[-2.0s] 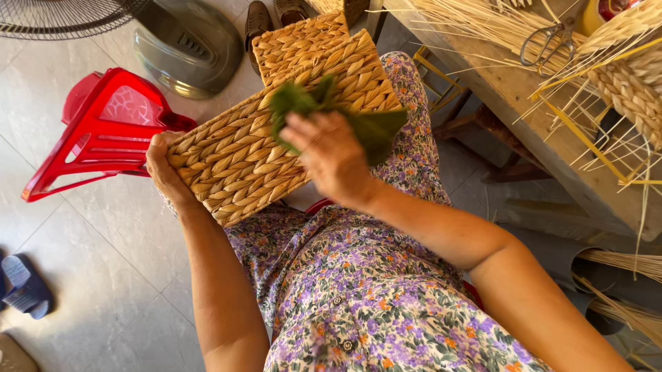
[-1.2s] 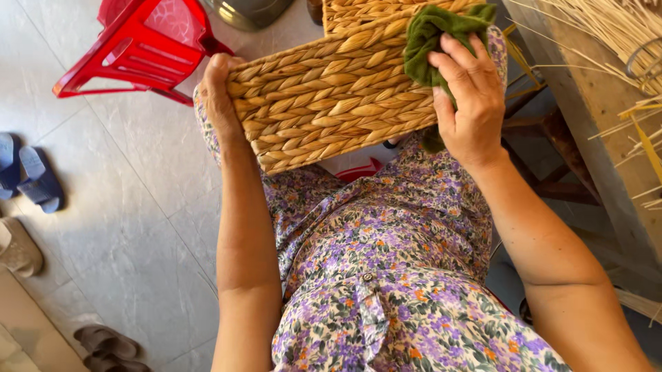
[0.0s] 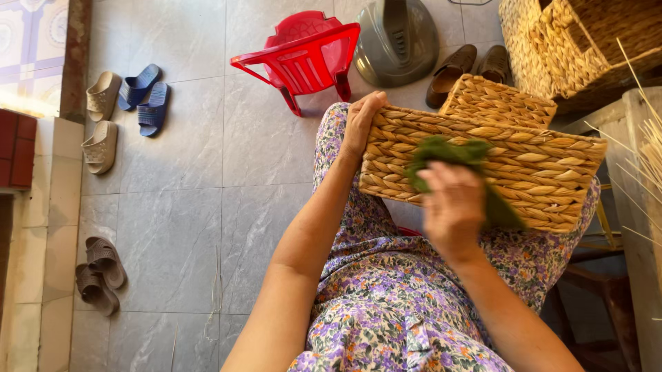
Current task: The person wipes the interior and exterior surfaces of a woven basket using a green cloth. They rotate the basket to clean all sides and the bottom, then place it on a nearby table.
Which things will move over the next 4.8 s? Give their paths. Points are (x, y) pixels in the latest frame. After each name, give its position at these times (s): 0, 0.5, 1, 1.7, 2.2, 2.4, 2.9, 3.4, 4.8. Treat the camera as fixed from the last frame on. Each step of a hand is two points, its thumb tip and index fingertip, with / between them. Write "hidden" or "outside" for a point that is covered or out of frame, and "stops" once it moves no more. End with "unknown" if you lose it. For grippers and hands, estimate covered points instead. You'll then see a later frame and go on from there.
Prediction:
woven rectangular basket: (478, 168) (485, 168) (455, 151) (550, 153) (481, 175) (472, 173) stops
green cloth: (460, 176) (486, 192) (555, 221) (555, 259) (617, 190) (590, 182) (505, 174) (463, 192) (545, 168)
left hand: (379, 97)/(383, 111) (405, 89)/(407, 99) (610, 131)/(582, 121) (472, 39)/(464, 64) (407, 98)/(395, 119) (406, 99)/(396, 120) (405, 103)/(394, 124) (400, 102)/(393, 127) (401, 107)/(398, 130)
right hand: (428, 190)/(425, 170) (482, 208)/(480, 186) (592, 224)/(608, 203) outside/(657, 190) (636, 190)/(652, 168) (578, 202)/(592, 180) (506, 205)/(498, 184) (395, 208)/(388, 183) (502, 197)/(511, 170)

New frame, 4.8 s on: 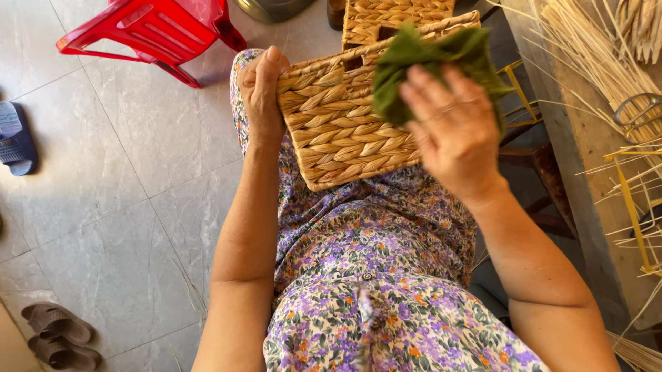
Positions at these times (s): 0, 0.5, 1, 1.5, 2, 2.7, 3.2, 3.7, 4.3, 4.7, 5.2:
woven rectangular basket: (378, 106) (373, 103) (376, 104) (390, 100) (387, 98) (387, 100) (385, 102) (379, 103) (383, 106) (375, 104) (380, 109)
green cloth: (434, 72) (419, 68) (441, 83) (340, 138) (345, 137) (348, 138) (397, 114) (430, 100) (401, 106) (435, 90) (387, 101)
right hand: (405, 119)/(402, 87) (377, 111)/(376, 77) (404, 141)/(399, 113) (304, 191)/(284, 175) (313, 189)/(290, 174) (311, 189)/(290, 174) (372, 165)/(358, 149) (385, 148)/(382, 122) (378, 156)/(365, 136) (387, 136)/(384, 110) (362, 144)/(347, 122)

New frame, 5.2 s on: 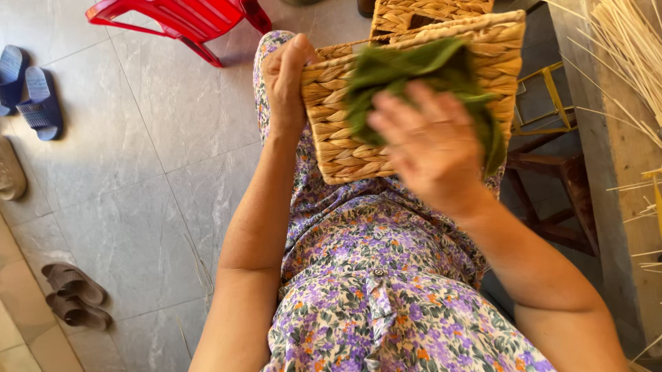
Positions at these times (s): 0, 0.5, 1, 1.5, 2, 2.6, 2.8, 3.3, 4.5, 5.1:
woven rectangular basket: (411, 101) (412, 103) (413, 100) (406, 94) (403, 94) (405, 103) (405, 99) (401, 107) (366, 117) (419, 69)
green cloth: (422, 93) (431, 107) (447, 104) (400, 121) (485, 53) (371, 131) (433, 93) (399, 125) (471, 69) (555, 68)
left hand: (295, 43)/(307, 71) (299, 42)/(308, 71) (302, 43)/(313, 73) (297, 41)/(305, 64) (294, 38)/(309, 66) (292, 39)/(307, 70) (293, 40)/(308, 70) (288, 44)/(301, 71) (365, 85)/(356, 97) (268, 18)/(285, 42)
right hand: (390, 136)/(377, 112) (378, 147)/(362, 123) (414, 156)/(404, 135) (326, 171)/(305, 145) (448, 108)/(452, 78) (329, 175)/(305, 154) (402, 137)/(393, 107) (340, 174)/(317, 145) (475, 96)/(482, 63) (564, 47)/(575, 23)

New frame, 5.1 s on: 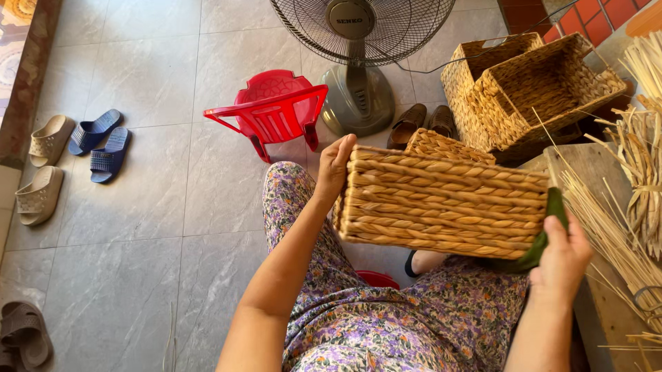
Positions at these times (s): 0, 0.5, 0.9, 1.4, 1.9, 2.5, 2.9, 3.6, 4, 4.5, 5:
woven rectangular basket: (443, 203) (430, 214) (424, 215) (421, 222) (426, 220) (425, 220) (425, 223) (423, 224) (421, 222) (429, 219) (430, 215)
green cloth: (543, 232) (508, 215) (516, 223) (513, 238) (392, 220) (437, 233) (403, 219) (408, 219) (501, 208) (417, 216) (492, 219)
left hand: (349, 139)/(352, 156) (360, 159)/(361, 172) (353, 160)/(349, 176) (355, 164)/(353, 178) (352, 161)/(351, 176) (355, 158)/(358, 171) (356, 162)/(355, 177) (353, 159)/(354, 175) (355, 156)/(361, 173) (352, 156)/(351, 174) (353, 151)/(361, 169)
right hand: (550, 220)/(557, 206) (465, 227)/(470, 210) (527, 234)/(533, 219) (484, 234)/(497, 203) (349, 241)/(342, 214) (391, 248)/(381, 224) (371, 252)/(365, 227) (345, 243)/(341, 213) (473, 233)/(479, 211) (362, 240)/(358, 213) (433, 228)/(432, 207)

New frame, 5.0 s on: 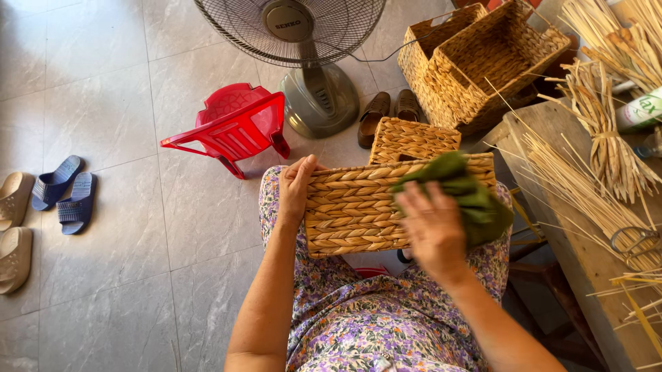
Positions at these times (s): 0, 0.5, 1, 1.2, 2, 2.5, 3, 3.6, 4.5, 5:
woven rectangular basket: (401, 205) (409, 204) (406, 202) (408, 205) (411, 202) (408, 199) (405, 198) (381, 209) (388, 185) (393, 191)
green cloth: (460, 196) (442, 191) (388, 209) (376, 204) (361, 220) (502, 208) (506, 201) (456, 181) (423, 191) (391, 207)
left hand: (310, 159)/(324, 174) (318, 165)/(317, 182) (309, 162)/(313, 178) (306, 162)/(313, 178) (307, 163)/(307, 179) (305, 168)/(316, 172) (295, 139)/(310, 146) (287, 137)/(315, 143) (298, 141)/(310, 142) (296, 143)/(309, 143)
right hand: (406, 218)/(400, 198) (403, 222)/(401, 196) (329, 241)/(320, 216) (326, 238)/(316, 209) (321, 265)/(309, 246) (509, 205)/(513, 186) (518, 171)/(511, 153) (418, 190)/(413, 177) (381, 207)/(372, 193) (365, 243)/(360, 224)

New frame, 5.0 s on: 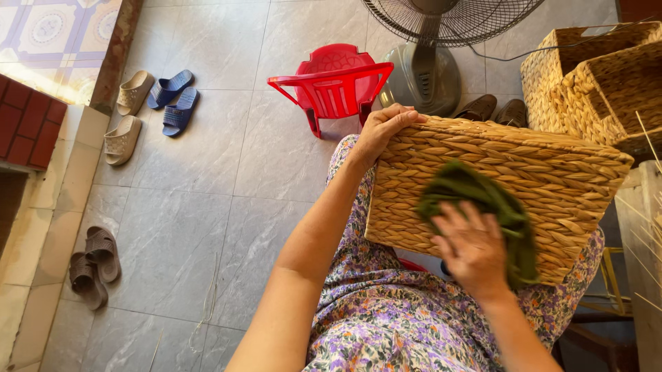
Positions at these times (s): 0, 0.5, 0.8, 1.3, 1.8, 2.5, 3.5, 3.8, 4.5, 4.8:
green cloth: (481, 212) (478, 216) (457, 207) (536, 217) (540, 193) (455, 197) (440, 216) (543, 227) (466, 220) (577, 220)
left hand: (411, 113)/(421, 119) (412, 110)/(424, 119) (410, 112)/(421, 119) (411, 110)/(425, 122) (408, 117)/(423, 125) (406, 117)/(422, 123) (404, 120)/(412, 127) (406, 117)/(416, 125) (401, 119)/(416, 123) (404, 118)/(412, 129)
right hand: (437, 236)/(440, 216) (410, 222)/(408, 199) (404, 222)/(401, 197) (467, 200)/(475, 174) (491, 189)/(505, 161) (384, 207)/(380, 178) (390, 240)/(381, 222) (500, 245)/(508, 221) (412, 236)/(411, 209) (528, 209)/(550, 188)

